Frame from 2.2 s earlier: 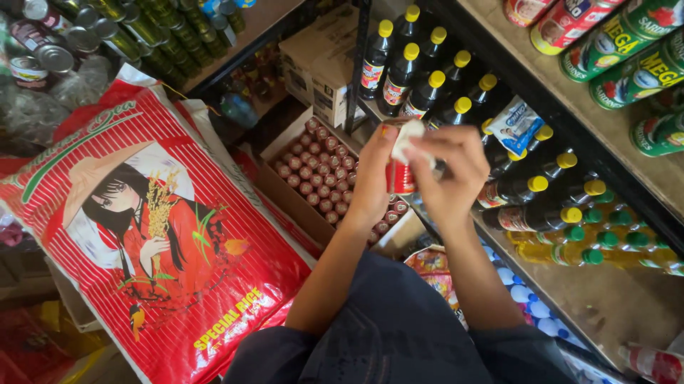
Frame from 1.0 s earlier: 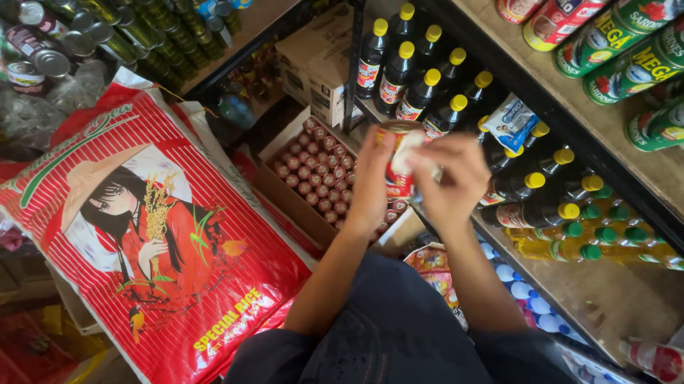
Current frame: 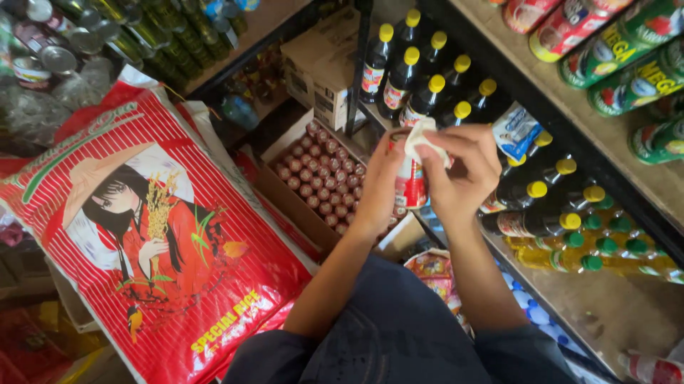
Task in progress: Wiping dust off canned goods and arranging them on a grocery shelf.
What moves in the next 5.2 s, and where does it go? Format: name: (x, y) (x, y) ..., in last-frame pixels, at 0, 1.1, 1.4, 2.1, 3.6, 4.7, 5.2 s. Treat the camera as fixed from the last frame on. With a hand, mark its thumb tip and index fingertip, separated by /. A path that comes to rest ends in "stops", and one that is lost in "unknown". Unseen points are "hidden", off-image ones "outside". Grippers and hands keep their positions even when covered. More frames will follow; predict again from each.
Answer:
red Mega sardines can: (409, 174) (386, 142) (411, 173) (397, 157) (412, 174) (418, 172) (407, 165)
small white wipe: (422, 140) (397, 179) (429, 144) (403, 185) (432, 156) (452, 145) (450, 166)
left hand: (405, 139)/(414, 131) (384, 127)/(386, 118) (409, 147)/(420, 133) (394, 137)/(401, 126) (408, 145)/(413, 139) (453, 206)/(425, 140) (433, 181)/(410, 138)
right hand: (420, 146)/(430, 136) (394, 186)/(403, 177) (421, 153)/(433, 144) (402, 193)/(409, 184) (429, 161)/(439, 153) (448, 147)/(460, 136) (457, 158)/(456, 157)

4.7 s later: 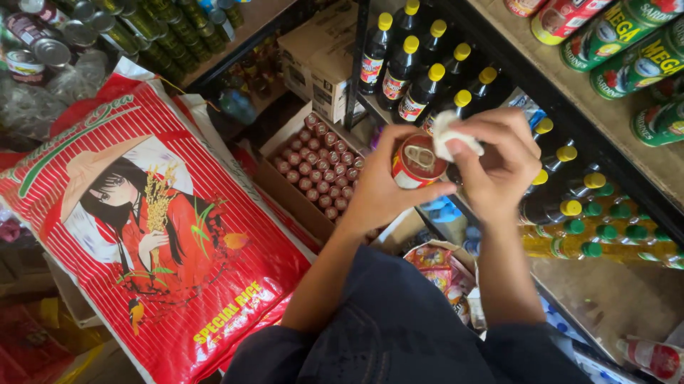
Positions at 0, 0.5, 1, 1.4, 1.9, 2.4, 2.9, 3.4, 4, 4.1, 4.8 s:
red Mega sardines can: (417, 163) (406, 156) (407, 160) (403, 163) (403, 163) (401, 162) (407, 157) (406, 156) (401, 158) (403, 158) (404, 162)
small white wipe: (451, 135) (449, 156) (438, 150) (419, 152) (420, 153) (407, 155) (418, 178) (410, 182) (415, 184) (410, 191) (425, 169)
left hand: (452, 197)/(424, 131) (432, 172)/(409, 129) (425, 162)/(414, 133) (426, 163)/(413, 136) (424, 159)/(410, 138) (422, 154)/(408, 140) (429, 157)/(410, 134) (427, 160)/(410, 136) (426, 163)/(404, 134) (429, 164)/(409, 135) (429, 154)/(410, 137)
right hand: (447, 137)/(459, 127) (456, 148)/(455, 147) (440, 147)/(436, 143) (427, 160)/(420, 151) (428, 155)/(420, 148) (421, 158)/(408, 159) (425, 176)/(424, 170) (409, 177)/(403, 170) (416, 174)/(409, 172) (410, 178)/(401, 173) (431, 160)/(422, 160)

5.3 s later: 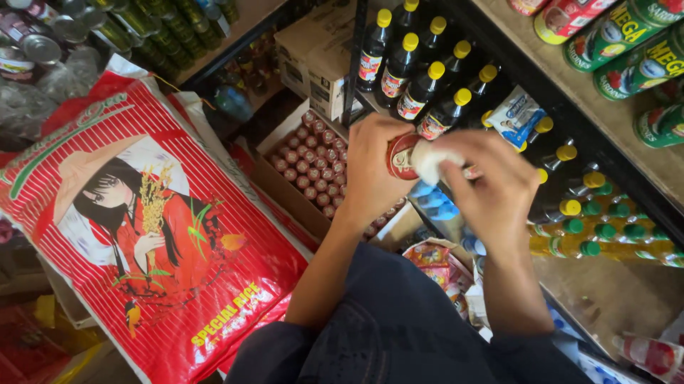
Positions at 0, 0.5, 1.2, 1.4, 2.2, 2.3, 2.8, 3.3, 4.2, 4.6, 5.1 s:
red Mega sardines can: (403, 156) (404, 164) (404, 161) (401, 153) (402, 160) (402, 158) (403, 152) (384, 143) (383, 148) (374, 146) (381, 135)
small white wipe: (431, 161) (405, 172) (421, 157) (412, 176) (419, 159) (419, 165) (407, 164) (440, 155) (381, 167) (386, 157) (374, 163)
left hand: (430, 151)/(411, 131) (434, 157)/(418, 139) (425, 157)/(411, 136) (421, 150)/(402, 131) (426, 150)/(411, 137) (422, 147)/(406, 138) (426, 150)/(412, 134) (395, 124)/(368, 107) (365, 123)/(397, 132) (357, 120)/(386, 130) (361, 110)/(394, 122)
right hand: (438, 148)/(439, 147) (412, 162)/(399, 160) (428, 148)/(421, 146) (410, 168)/(406, 167) (417, 149)/(409, 152) (416, 156)/(411, 156) (403, 151)/(397, 158) (445, 143)/(444, 134) (382, 167)/(380, 174) (395, 153)/(391, 164) (381, 160)/(381, 171)

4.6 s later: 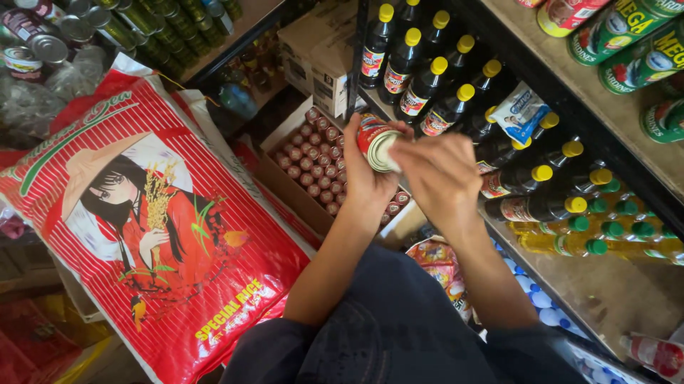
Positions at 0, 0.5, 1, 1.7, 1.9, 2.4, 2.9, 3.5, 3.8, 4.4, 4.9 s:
red Mega sardines can: (378, 142) (386, 131) (385, 136) (389, 133) (389, 135) (388, 138) (383, 134) (385, 129) stops
small white wipe: (389, 153) (377, 159) (402, 144) (391, 159) (393, 151) (398, 145) (385, 163) stops
left hand: (361, 116)/(391, 125) (365, 105)/(398, 118) (366, 106)/(393, 115) (369, 102)/(399, 114) (371, 105)/(399, 116) (371, 106)/(398, 117) (360, 100)/(390, 113) (361, 100)/(393, 114) (367, 96)/(396, 110) stops
right hand: (398, 149)/(395, 159) (384, 156)/(384, 167) (413, 139)/(410, 152) (400, 150)/(397, 162) (403, 144)/(400, 156) (408, 138)/(405, 153) (397, 158)/(393, 170) (383, 162)/(384, 174) (387, 161)/(384, 173) (387, 156)/(385, 168) (389, 158)/(389, 170)

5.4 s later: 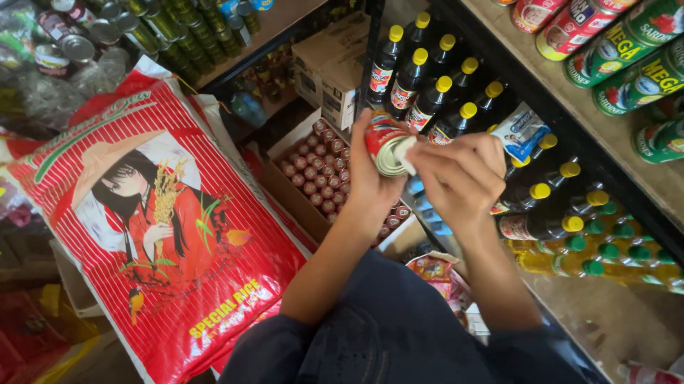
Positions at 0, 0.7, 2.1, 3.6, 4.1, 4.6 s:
red Mega sardines can: (389, 143) (395, 151) outside outside outside outside
small white wipe: (405, 153) (457, 195) outside outside outside outside
left hand: (370, 111)/(396, 123) (383, 125)/(404, 125) outside outside outside outside
right hand: (417, 147)/(414, 160) (463, 196)/(463, 193) outside outside outside outside

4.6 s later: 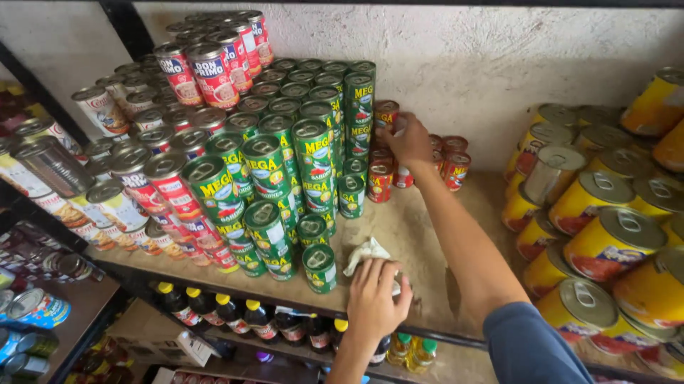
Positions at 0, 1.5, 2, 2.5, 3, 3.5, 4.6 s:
small white wipe: (394, 287) outside outside outside outside outside outside
left hand: (404, 277)/(400, 272) outside outside outside outside outside outside
right hand: (378, 131)/(396, 117) outside outside/(300, 377) outside/(283, 381) outside outside outside

